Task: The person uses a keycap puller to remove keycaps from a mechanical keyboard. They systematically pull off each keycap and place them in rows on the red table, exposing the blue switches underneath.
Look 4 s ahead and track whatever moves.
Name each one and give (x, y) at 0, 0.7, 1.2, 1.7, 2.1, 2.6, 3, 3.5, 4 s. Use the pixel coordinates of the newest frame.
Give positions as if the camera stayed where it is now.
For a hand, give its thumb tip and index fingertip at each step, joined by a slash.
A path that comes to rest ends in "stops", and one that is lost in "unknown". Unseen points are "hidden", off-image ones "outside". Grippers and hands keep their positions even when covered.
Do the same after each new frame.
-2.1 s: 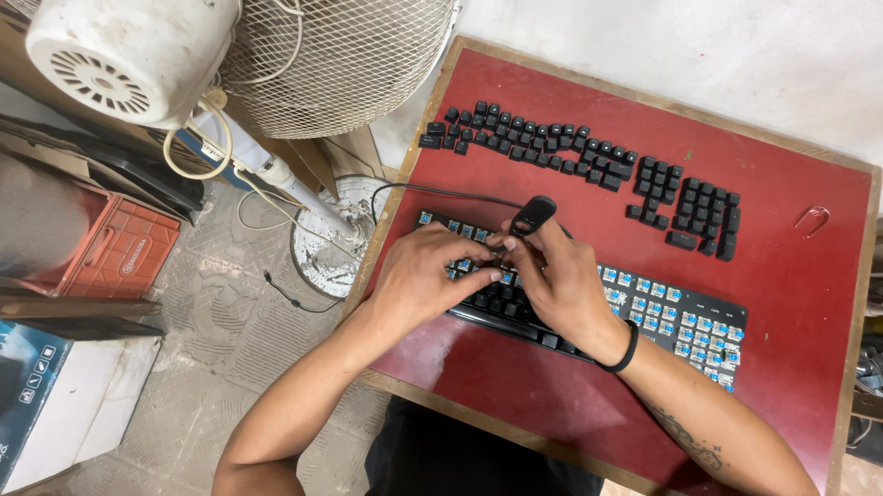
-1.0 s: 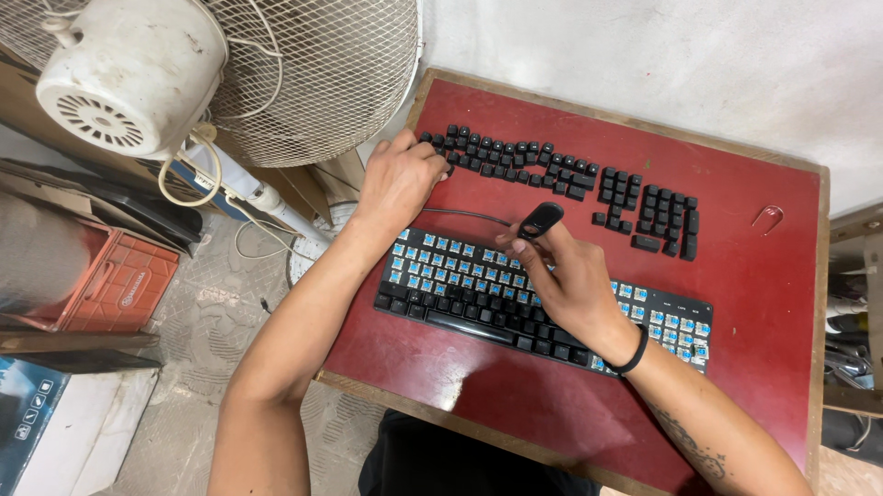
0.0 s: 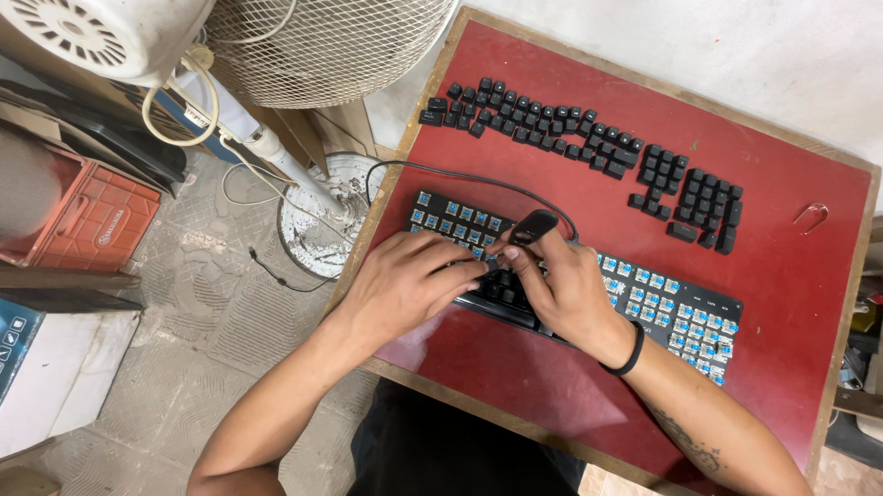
black-handled wire keycap puller: (527, 231) (600, 186) (603, 190) (551, 226) (509, 262) (547, 231) (556, 219) (569, 208) (570, 226)
black keycap: (490, 260) (490, 188) (492, 162) (494, 137) stops
black keycap: hidden hidden hidden hidden hidden (511, 265) (523, 252) (533, 253) (532, 250)
left hand: (476, 282)/(477, 272) (480, 198)/(478, 192) (484, 141)/(480, 141) (484, 167)/(479, 161) (461, 279)/(463, 274) (495, 286)/(498, 274) (514, 269)/(514, 261) (538, 267)/(524, 268) (540, 267)/(532, 253)
right hand: (507, 247)/(505, 240) (573, 205)/(569, 194) (580, 208)/(576, 195) (543, 242)/(536, 230) (506, 273)/(502, 264) (527, 249)/(521, 241) (538, 239)/(534, 225) (546, 234)/(540, 218) (541, 243)/(539, 219)

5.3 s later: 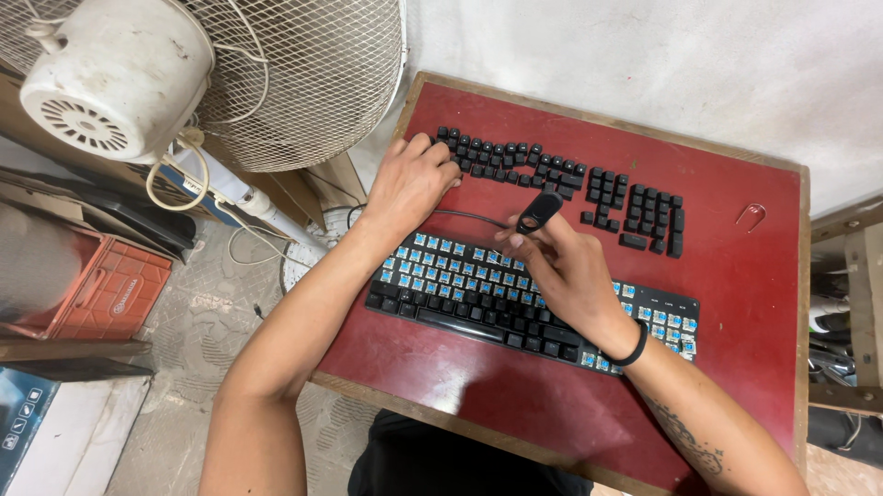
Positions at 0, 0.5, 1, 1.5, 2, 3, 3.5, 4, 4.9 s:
black-handled wire keycap puller: (534, 216) (494, 278) (481, 290) (524, 244) (553, 249) (578, 228) (580, 230) (552, 241) (564, 222)
black keycap: hidden hidden hidden (467, 282) (475, 272) (504, 252) (505, 254) (493, 263) (481, 247)
left hand: (455, 179)/(446, 178) (442, 306)/(444, 295) (441, 315)/(440, 303) (477, 305)/(465, 282) (475, 283)/(468, 274) (461, 304)/(454, 305) (465, 298)/(462, 297) (466, 288)/(457, 275) (475, 250)/(474, 243)
right hand: (518, 235)/(513, 222) (481, 291)/(478, 282) (475, 295)/(466, 288) (503, 261)/(498, 253) (532, 255)/(529, 248) (552, 239)/(548, 229) (553, 238)/(548, 230) (528, 246)/(525, 237) (539, 234)/(536, 224)

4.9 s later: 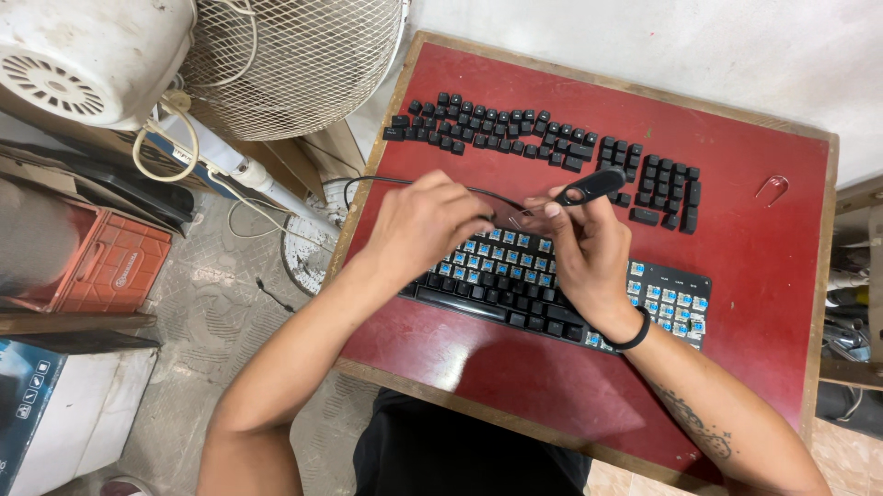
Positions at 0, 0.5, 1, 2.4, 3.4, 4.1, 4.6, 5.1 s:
black-handled wire keycap puller: (579, 193) (585, 192) (560, 204) (572, 210) (601, 195) (592, 205) (560, 217) (591, 191)
black keycap: (491, 219) (473, 160) hidden (474, 150) stops
black keycap: hidden hidden hidden (504, 266) (530, 228) (525, 237) (520, 241) (513, 224)
left hand: (483, 223)/(482, 216) (463, 168)/(461, 167) (468, 158)/(465, 155) (516, 268)/(509, 257) (476, 280)/(476, 278) (483, 277)/(471, 257) (513, 249)/(507, 245) (497, 228)/(494, 224)
right hand: (552, 205)/(550, 194) (556, 204)/(553, 193) (542, 221)/(537, 212) (549, 227)/(542, 220) (573, 206)/(568, 202) (564, 213)/(558, 211) (538, 232)/(537, 221) (565, 205)/(561, 197)

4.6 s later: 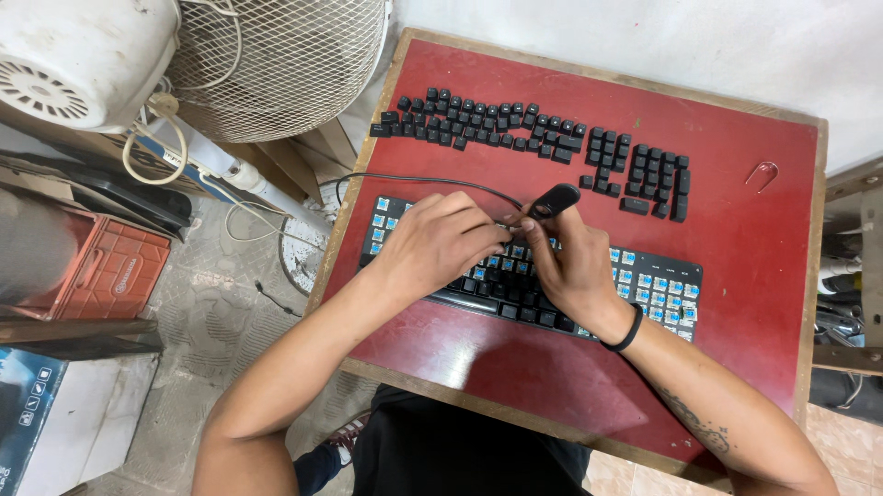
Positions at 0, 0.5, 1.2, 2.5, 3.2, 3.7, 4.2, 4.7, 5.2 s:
black-handled wire keycap puller: (548, 207) (577, 179) (554, 197) (560, 211) (588, 185) (587, 186) (540, 250) (558, 248) (614, 214)
black keycap: (508, 231) (502, 215) hidden (475, 144) stops
black keycap: hidden hidden hidden (523, 245) (486, 178) (488, 148) stops
black keycap: hidden hidden hidden hidden hidden hidden hidden (519, 270) (539, 249)
left hand: (501, 240)/(495, 236) (487, 220)/(483, 216) (469, 156)/(465, 152) (517, 254)/(511, 250) (478, 175)/(476, 177) (480, 150)/(473, 149) (484, 250)/(483, 245) (474, 287)/(479, 273) (540, 255)/(529, 245)
right hand: (526, 222)/(525, 211) (552, 195)/(548, 186) (538, 215)/(532, 208) (537, 228)/(537, 222) (565, 200)/(562, 190) (565, 203)/(559, 192) (526, 267)/(534, 267) (538, 256)/(530, 249) (589, 227)/(583, 221)

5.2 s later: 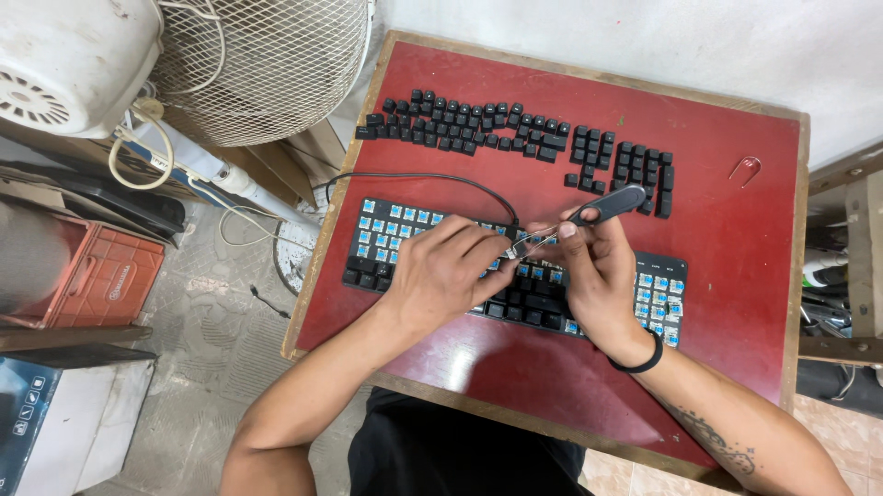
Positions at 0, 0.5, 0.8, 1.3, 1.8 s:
black-handled wire keycap puller: (593, 212) (611, 195) (602, 196) stops
black keycap: (520, 248) (534, 231) (530, 234) stops
blue keyboard switch: (510, 254) (488, 261) (489, 271) (493, 283) (488, 282)
left hand: (519, 255)/(509, 244) (490, 270)/(494, 258) (485, 280)/(487, 267) (490, 286)/(483, 283) (483, 280)/(482, 275)
right hand: (570, 225)/(563, 220) (585, 208)/(579, 202) (576, 210)/(571, 204) stops

